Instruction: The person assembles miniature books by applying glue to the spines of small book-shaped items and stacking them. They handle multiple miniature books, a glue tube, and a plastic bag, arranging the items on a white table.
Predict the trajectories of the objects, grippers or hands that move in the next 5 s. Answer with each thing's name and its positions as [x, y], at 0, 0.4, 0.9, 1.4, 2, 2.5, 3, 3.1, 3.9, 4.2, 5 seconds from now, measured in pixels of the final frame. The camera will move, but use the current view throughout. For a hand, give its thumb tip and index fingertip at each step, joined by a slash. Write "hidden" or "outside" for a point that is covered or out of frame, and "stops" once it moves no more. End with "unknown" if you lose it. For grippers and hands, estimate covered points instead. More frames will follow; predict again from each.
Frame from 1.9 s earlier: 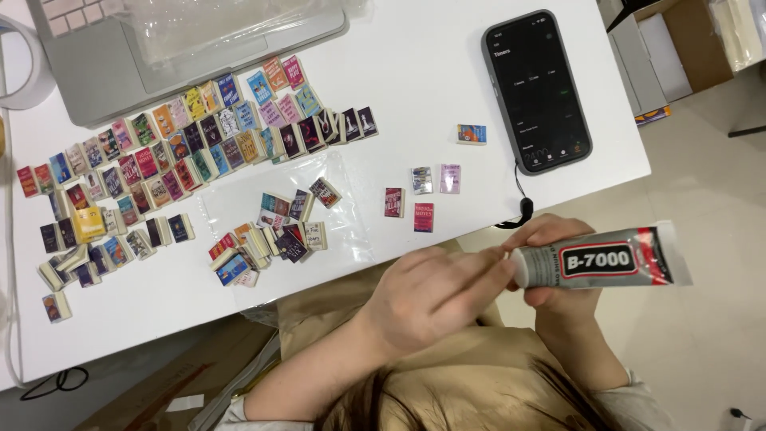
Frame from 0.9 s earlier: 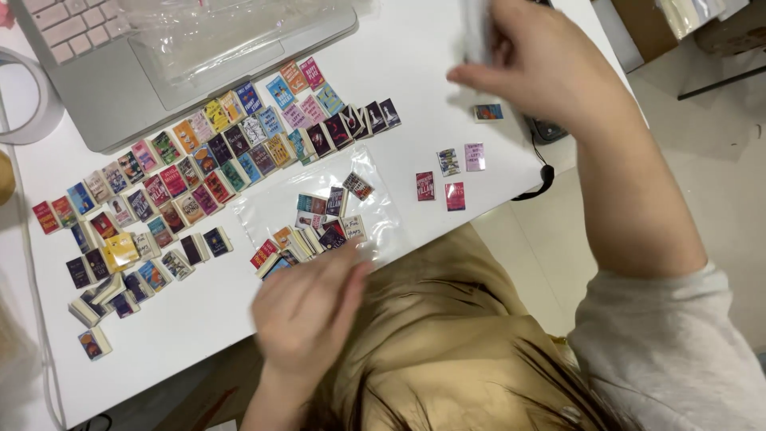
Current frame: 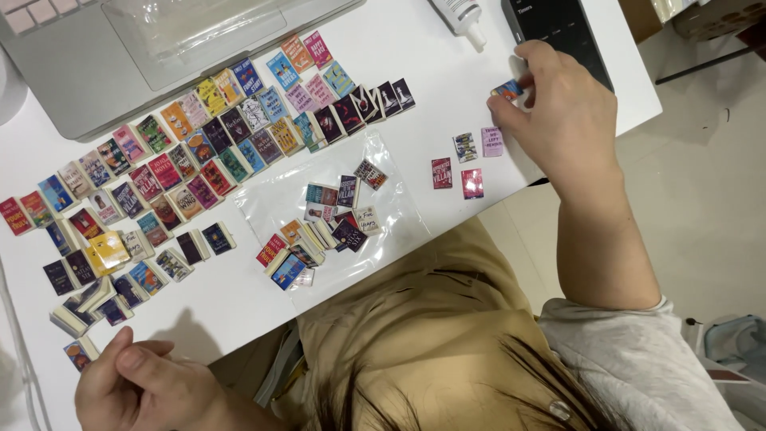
blue and orange mini book: [507, 92] [488, 98] stops
lilac mini book: [492, 141] [492, 141] [516, 134] hidden hidden hidden [511, 129] stops
white and navy patterned mini book: [464, 146] [464, 146] [464, 146] [461, 146] [489, 128] stops
hot pink Jojo Moyes mini book: [472, 183] [472, 183] [472, 183] [472, 183] [483, 161] [478, 148] stops
maroon Villain mini book: [442, 174] [442, 174] [442, 174] [442, 174] [442, 174] [462, 137] [458, 122] stops
gray and orange lettered mini book: [371, 175] [371, 175] [371, 175] [371, 175] [371, 175] [371, 175] [375, 175] [380, 180] [390, 254] [393, 257] [396, 270]
left hand: [125, 355]/[120, 338] [124, 351]/[127, 337] [126, 351]/[129, 335] [129, 348]/[131, 332] [131, 341]/[134, 327] [158, 318]/[156, 305] [298, 267]/[286, 254] [324, 265]/[310, 256] [373, 260]/[375, 250] [377, 269]/[373, 257] [381, 271]/[392, 273]
right hand: [499, 103]/[519, 58] [499, 130]/[494, 82] [513, 151]/[509, 121] [477, 161]/[462, 139] [481, 179]/[474, 153] [452, 162]/[448, 127] [374, 190]/[360, 166] [381, 199]/[372, 168] [394, 273]/[392, 245] [399, 271]/[392, 249] [401, 278]/[398, 257]

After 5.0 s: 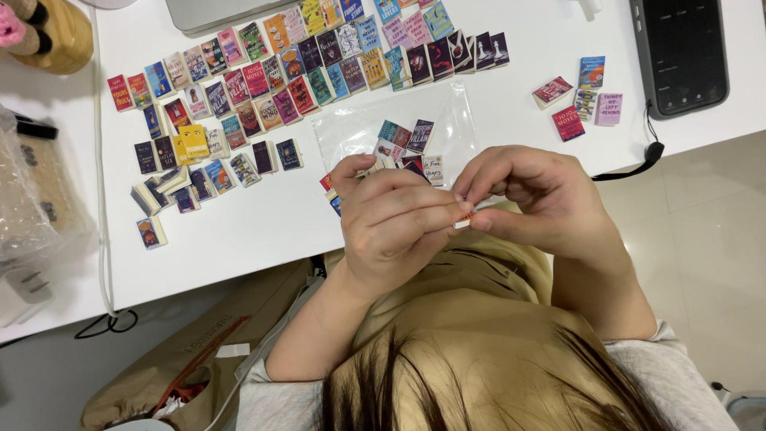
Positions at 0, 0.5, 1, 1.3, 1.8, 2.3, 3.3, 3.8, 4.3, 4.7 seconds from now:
gray and orange lettered mini book: [464, 217] [470, 221] [502, 153] [510, 138] hidden hidden hidden hidden [512, 130] [512, 130]
navy Villain mini book: [420, 135] [420, 135] [420, 135] [420, 135] [420, 135] [424, 123] [514, 85] stops
white In Five Years mini book: [433, 170] [433, 170] [433, 170] [433, 170] [433, 170] [433, 170] [439, 156] [485, 156] [494, 136] [501, 132]
teal and pink mini book: [395, 134] [395, 134] [395, 134] hidden hidden hidden [383, 123] [386, 119] [389, 102] [396, 112]
left hand: [456, 207]/[466, 212] [455, 215]/[472, 221] [412, 182]/[400, 149] [398, 155]/[423, 129] [374, 151]/[388, 146] [380, 142]/[382, 137] [369, 137]/[383, 121] [368, 130]/[389, 115] [393, 116]/[399, 89] [389, 125]/[417, 86]
right hand: [470, 222]/[473, 201] [477, 225]/[478, 208] [501, 174]/[518, 157] [505, 155]/[506, 130] [423, 151]/[424, 136] [432, 147]/[435, 115] [442, 174]/[438, 140] [497, 169]/[479, 140] [496, 152]/[494, 123] [503, 159]/[508, 111]

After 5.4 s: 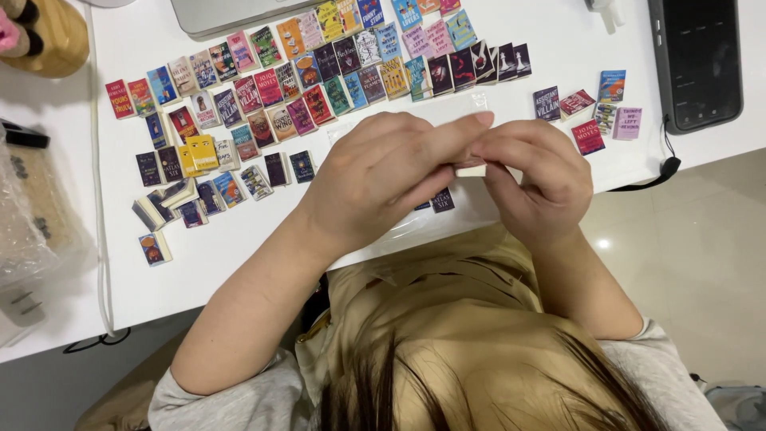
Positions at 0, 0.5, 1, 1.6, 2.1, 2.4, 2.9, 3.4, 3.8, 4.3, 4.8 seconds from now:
teal and pink mini book: [470, 168] [469, 165] [523, 100] stops
dark purple Atlas Six mini book: [442, 200] [442, 200] [442, 200] [483, 169] [512, 115] stops
dark red and orange mini book: [433, 174] [433, 174] [433, 174] [433, 174] [439, 184] [516, 148] hidden hidden hidden hidden hidden
royal blue Housemaid mini book: hidden hidden hidden [424, 192] [424, 192] [424, 192] [424, 192] [424, 192] [444, 183] [488, 181] [513, 174]
coral orange mini book: hidden hidden hidden hidden hidden hidden hidden hidden hidden [430, 179] [453, 168]
left hand: [457, 168]/[479, 122] [457, 166]/[475, 125] [429, 155]/[427, 131] [418, 172]/[418, 149] [413, 230]/[447, 134] [415, 231]/[449, 124] [395, 231]/[412, 76] [412, 233]/[452, 115] [417, 209]/[450, 134] [428, 197]/[458, 130] [454, 191]/[467, 109]
right hand: [489, 151]/[479, 149] [488, 157]/[483, 156] [535, 129]/[532, 106] [478, 188]/[475, 165] [438, 199]/[438, 180] [509, 160]/[508, 138] [420, 182]/[394, 161] [486, 185]/[490, 133] [444, 204]/[448, 167] [488, 201]/[494, 169] [497, 198]/[512, 148]

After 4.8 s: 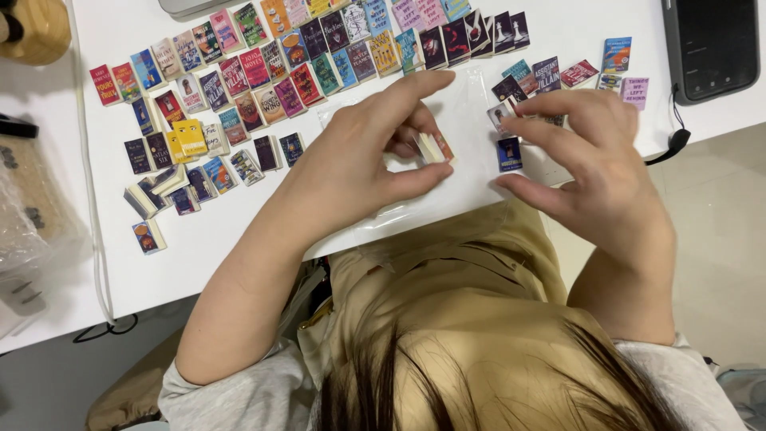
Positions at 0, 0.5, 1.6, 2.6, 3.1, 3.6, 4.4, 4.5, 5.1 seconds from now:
coral orange mini book: [440, 146] [526, 151] [556, 103] stops
light blue mini book: [426, 148] [448, 162] [457, 165] [528, 145] [539, 155] [566, 116] [579, 87] stops
dark teal and pink striped mini book: hidden hidden hidden [379, 178] [379, 178] [379, 178] [397, 171] [400, 170] [398, 151]
bright blue mini book: [370, 194] [370, 194] [370, 194] [370, 194] [370, 194] [370, 194] [370, 194] [370, 194] [379, 173]
left hand: [443, 171]/[454, 84] [462, 193]/[470, 100] [508, 164]/[498, 132] [380, 214]/[352, 163] [380, 220]/[346, 161] [387, 213]/[362, 161] [395, 202]/[376, 147] [391, 200]/[373, 148] [381, 202]/[368, 152]
right hand: [491, 179]/[504, 124] [523, 146]/[524, 146] [458, 169]/[462, 150] [541, 147]/[567, 137] [555, 156]/[557, 155] [584, 117]/[577, 106] [415, 188]/[385, 149] [410, 183]/[388, 148] [413, 166]/[395, 136]

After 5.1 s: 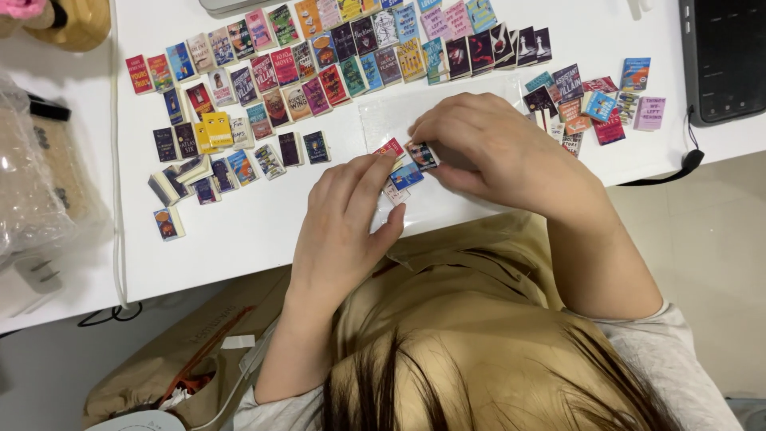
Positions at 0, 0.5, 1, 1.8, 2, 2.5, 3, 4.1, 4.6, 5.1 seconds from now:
light orange mini book: hidden hidden [616, 123] [621, 110] [623, 107] [626, 99] stops
dark teal and pink striped mini book: [421, 154] [532, 127] [635, 127] [627, 82] [629, 83] [641, 85] stops
bright blue mini book: [405, 175] [411, 173] [473, 180] [598, 96] [579, 116] stops
red mini book with yellow lettering: [389, 150] [389, 150] [389, 150] [389, 150] [389, 150] [382, 159] [388, 168] [482, 178] [481, 202] [482, 203]
red and green mini book: hidden hidden hidden [382, 172] [382, 172] [382, 173] [387, 181] [423, 171] [451, 190] [465, 191]
left hand: [399, 204]/[392, 154] [423, 193]/[408, 167] [468, 183]/[470, 164] [582, 120]/[601, 111] [542, 132]/[552, 105] [399, 188]/[368, 145] [404, 181]/[382, 150] [417, 180]/[411, 153] [450, 196]/[427, 136] [464, 221]/[453, 165]
right hand: [434, 171]/[418, 140] [526, 143]/[541, 107] [621, 140]/[657, 106] [623, 109]/[642, 55] [615, 111]/[641, 62] [625, 114]/[655, 64] [409, 203]/[403, 163] [484, 172]/[489, 156] [482, 192]/[479, 179] [491, 199]/[499, 191]

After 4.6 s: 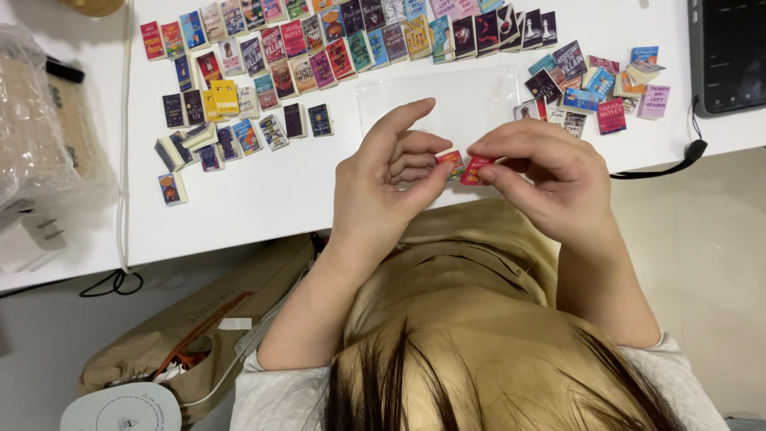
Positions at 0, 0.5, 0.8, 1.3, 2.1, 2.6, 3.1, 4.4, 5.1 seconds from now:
red mini book with yellow lettering: [479, 170] [476, 171] [476, 172] [489, 188] [508, 214] [531, 194] [582, 159] [660, 130] [516, 192]
red and green mini book: [450, 164] [465, 166] [467, 165] [477, 183] [497, 210] [517, 190] [571, 158] [641, 135] [500, 196]
pinkish white mini book: [385, 167] [385, 167] [385, 167] [385, 167] [385, 167] [385, 167] [386, 172] hidden [249, 192]
left hand: [449, 169]/[429, 107] [462, 194]/[453, 137] [461, 187]/[462, 154] [472, 194]/[468, 158] [484, 212]/[497, 200] [447, 208]/[434, 186] [395, 185]/[382, 146] [267, 173]/[236, 168] [508, 204]/[519, 167]
right hand: [481, 167]/[478, 153] [489, 174]/[498, 166] [488, 180]/[503, 161] [497, 183]/[502, 179] [521, 208]/[518, 206] [526, 198]/[527, 187] [579, 154]/[582, 146] [653, 125]/[668, 110] [513, 201]/[525, 156]

